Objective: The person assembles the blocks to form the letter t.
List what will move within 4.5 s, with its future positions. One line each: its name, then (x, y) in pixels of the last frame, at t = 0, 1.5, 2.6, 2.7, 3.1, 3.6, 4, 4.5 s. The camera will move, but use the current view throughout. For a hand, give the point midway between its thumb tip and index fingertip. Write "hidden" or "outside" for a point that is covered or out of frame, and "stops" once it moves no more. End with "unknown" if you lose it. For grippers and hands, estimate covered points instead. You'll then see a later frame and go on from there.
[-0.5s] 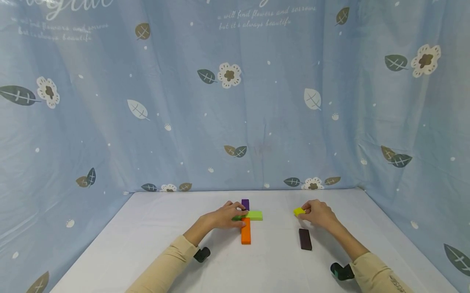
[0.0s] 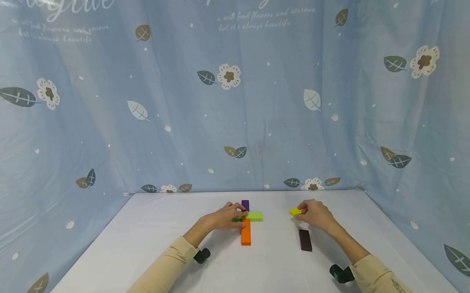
small yellow block: (295, 212) (284, 219) (271, 233) (269, 234) (263, 241) (258, 248) (256, 250) (254, 250)
right hand: (298, 216) (285, 224) (271, 239) (270, 240) (265, 248) (259, 254) (256, 256) (255, 257)

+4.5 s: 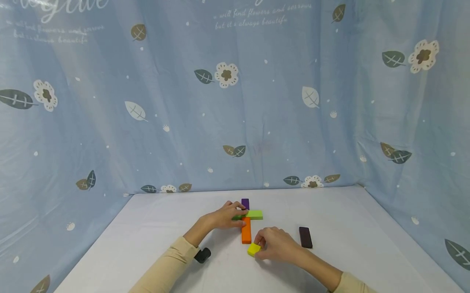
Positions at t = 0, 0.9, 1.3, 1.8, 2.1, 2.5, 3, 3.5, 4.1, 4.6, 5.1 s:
right hand: (254, 255) (253, 254) (253, 254) (253, 254) (253, 254) (252, 254) (251, 253) (256, 248) (269, 241) (284, 236) (295, 235)

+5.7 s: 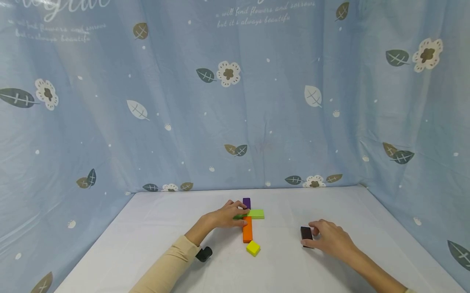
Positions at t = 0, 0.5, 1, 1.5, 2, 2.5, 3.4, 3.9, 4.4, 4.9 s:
dark brown rectangular block: (307, 236) (307, 236) (307, 234) (307, 234) (308, 234) (308, 233) (303, 229) (298, 229) (292, 233) (284, 240)
right hand: (305, 238) (308, 246) (308, 241) (311, 242) (312, 241) (313, 239) (307, 234) (302, 235) (296, 239) (288, 245)

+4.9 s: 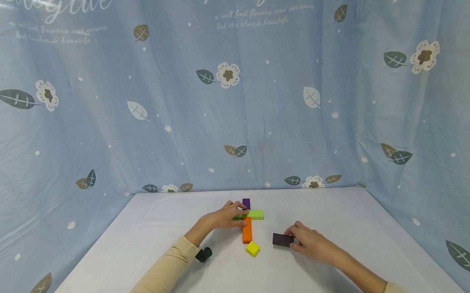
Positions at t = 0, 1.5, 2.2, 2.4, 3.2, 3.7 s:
dark brown rectangular block: (283, 240) (272, 253) (271, 253) (271, 253) (270, 252) hidden
right hand: (287, 245) (276, 258) stops

